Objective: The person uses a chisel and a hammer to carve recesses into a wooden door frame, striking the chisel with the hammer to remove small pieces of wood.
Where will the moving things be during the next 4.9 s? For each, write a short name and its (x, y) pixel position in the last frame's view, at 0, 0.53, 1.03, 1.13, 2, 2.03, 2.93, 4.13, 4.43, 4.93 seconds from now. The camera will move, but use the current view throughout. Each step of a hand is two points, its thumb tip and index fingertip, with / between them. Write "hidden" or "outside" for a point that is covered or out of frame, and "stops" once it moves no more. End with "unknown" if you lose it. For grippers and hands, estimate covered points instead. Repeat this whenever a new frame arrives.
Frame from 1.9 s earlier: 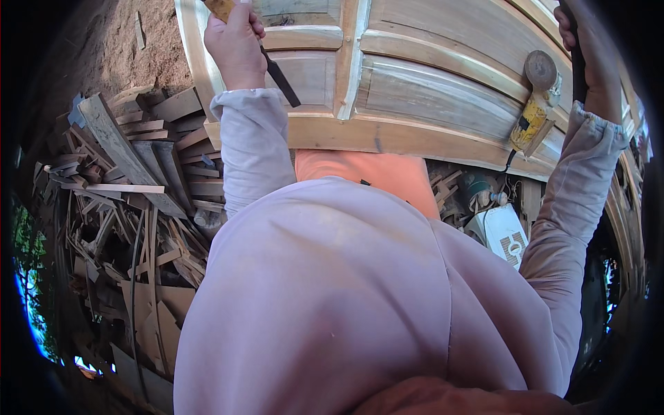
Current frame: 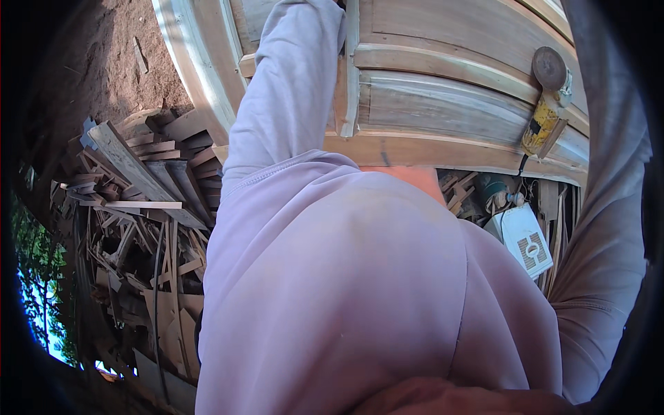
wooden-handled chisel: hidden hidden (376, 114) (373, 114) (357, 109) (357, 109) (362, 111) (274, 126) (229, 172) (330, 46)
black claw hammer: hidden hidden (454, 204) (440, 204) (404, 209) (403, 211) (395, 220) (420, 239) (409, 233) (457, 202)
left hand: outside outside (396, 162)/(396, 145) (389, 157)/(391, 141) (369, 144)/(374, 131) (368, 144)/(373, 132) (376, 142)/(378, 132) (318, 136)/(304, 124) (269, 167)/(256, 157) (401, 65)/(380, 48)

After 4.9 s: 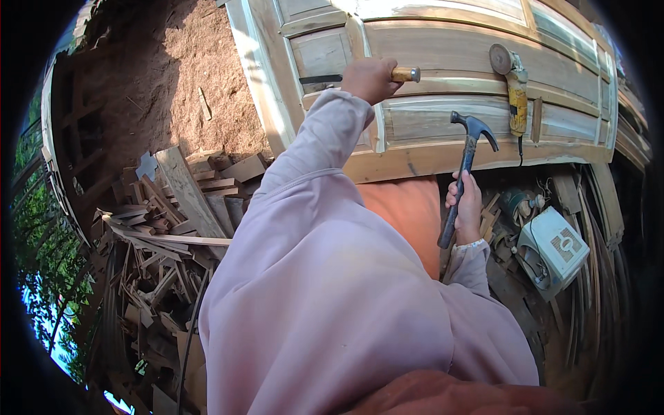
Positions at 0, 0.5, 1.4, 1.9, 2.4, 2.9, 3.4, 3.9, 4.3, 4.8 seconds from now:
wooden-handled chisel: (361, 77) (409, 25) (359, 24) (380, 33) (400, 44) (387, 58) (408, 34) (408, 37) (410, 35) (417, 31)
black claw hammer: (466, 168) (493, 103) (477, 96) (466, 85) (475, 84) (457, 88) (465, 92) (473, 96) (473, 98) (488, 95)
left hand: (400, 81)/(387, 75) (444, 34)/(432, 30) (375, 22)/(369, 20) outside (422, 54)/(412, 48) (405, 72)/(406, 65) (428, 41)/(431, 39) (427, 46)/(430, 44) (425, 39)/(429, 36) (426, 32)/(427, 30)
right hand: (465, 172)/(456, 177) (494, 107)/(483, 110) (478, 102)/(468, 107) (468, 91)/(459, 98) (477, 92)/(466, 97) (461, 97)/(448, 103) unknown

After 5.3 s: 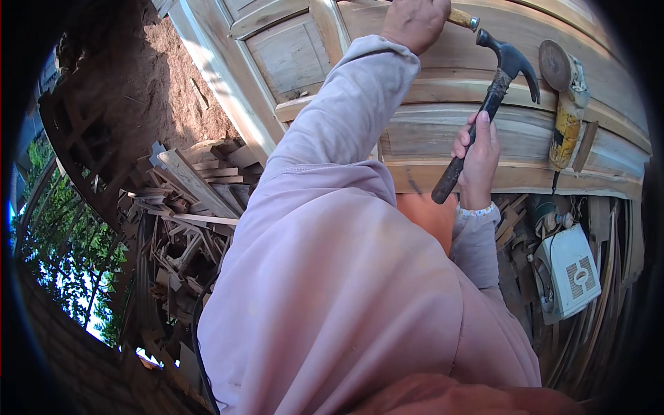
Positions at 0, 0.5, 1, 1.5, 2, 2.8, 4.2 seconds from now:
wooden-handled chisel: (420, 6) (395, 6) (200, 34) (226, 49) (210, 73) (215, 41) outside
black claw hammer: (490, 107) (515, 110) (514, 119) (408, 60) (420, 93) (444, 109) (499, 110)
left hand: (440, 10)/(441, 8) (420, 5)/(421, 4) (183, 14)/(187, 18) (176, 50)/(186, 51) (163, 59)/(175, 62) (163, 56)/(174, 52) (439, 1)/outside
right hand: (504, 119)/(486, 121) (505, 115)/(489, 119) (513, 133)/(499, 138) (401, 83)/(411, 97) (415, 105)/(416, 121) (434, 124)/(432, 136) (503, 126)/(483, 131)

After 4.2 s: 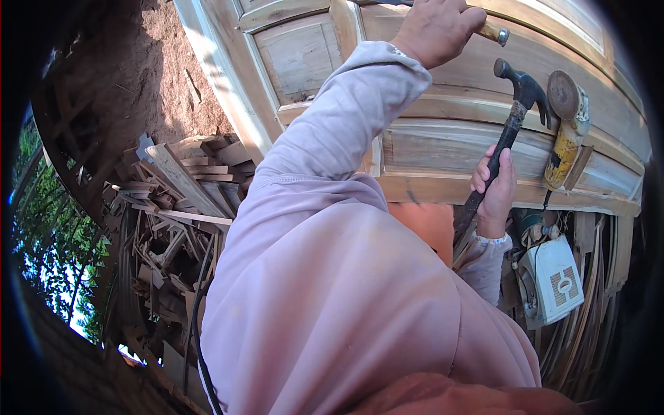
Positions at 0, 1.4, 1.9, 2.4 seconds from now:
wooden-handled chisel: (441, 11) (429, 3) outside hidden
black claw hammer: (508, 135) (542, 108) (586, 137) (539, 34)
left hand: (470, 23)/(475, 20) (466, 11)/(462, 8) outside (208, 11)/(212, 13)
right hand: (510, 150)/(490, 152) (542, 110)/(524, 114) (585, 141)/(567, 139) (543, 62)/(529, 77)

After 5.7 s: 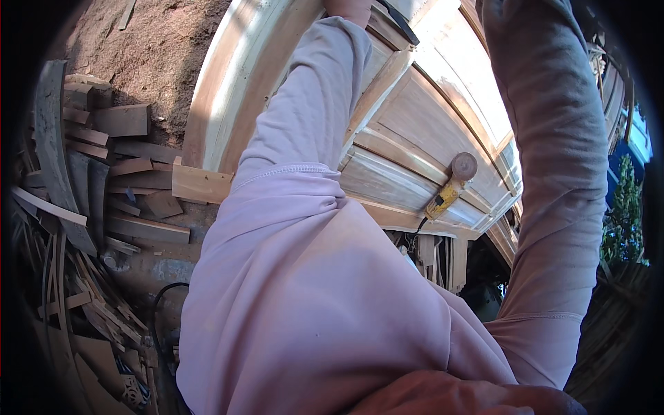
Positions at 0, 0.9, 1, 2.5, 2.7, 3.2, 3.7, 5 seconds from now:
wooden-handled chisel: (382, 8) (390, 43) (388, 40) (322, 52) (323, 54) (257, 160) (253, 177) (436, 271)
black claw hammer: hidden (452, 148) (451, 149) (431, 169) (417, 188) (383, 233) (342, 272) (403, 295)
left hand: outside (411, 46)/(398, 40) (408, 45)/(395, 38) (355, 49)/(334, 41) (364, 47)/(357, 33) (299, 158)/(273, 146) (275, 188)/(253, 171) (432, 281)/(436, 276)
right hand: outside (452, 148)/(441, 155) (451, 151)/(440, 157) (426, 173)/(420, 179) unknown

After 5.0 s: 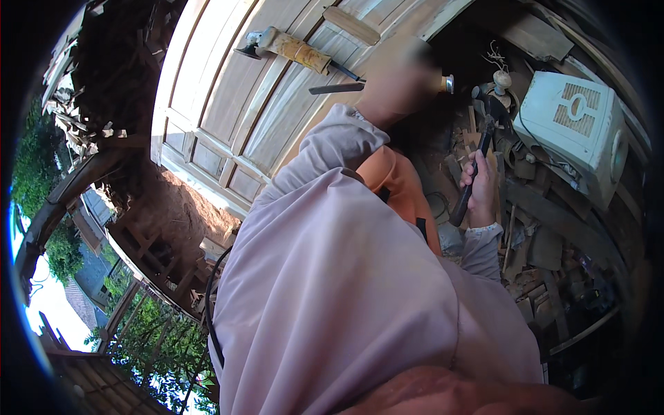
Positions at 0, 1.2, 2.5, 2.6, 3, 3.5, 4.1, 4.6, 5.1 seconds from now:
wooden-handled chisel: (382, 86) outside outside outside outside outside outside (380, 42) (351, 33)
black claw hammer: (481, 150) (456, 18) outside outside outside outside outside (481, 15) (463, 31)
left hand: (434, 91)/(419, 79) outside outside outside outside outside outside (413, 32)/(401, 28) (361, 26)/(352, 23)
right hand: (481, 151)/(472, 157) (457, 27)/(450, 33) outside outside outside outside outside (485, 20)/(478, 30) (467, 34)/(461, 45)

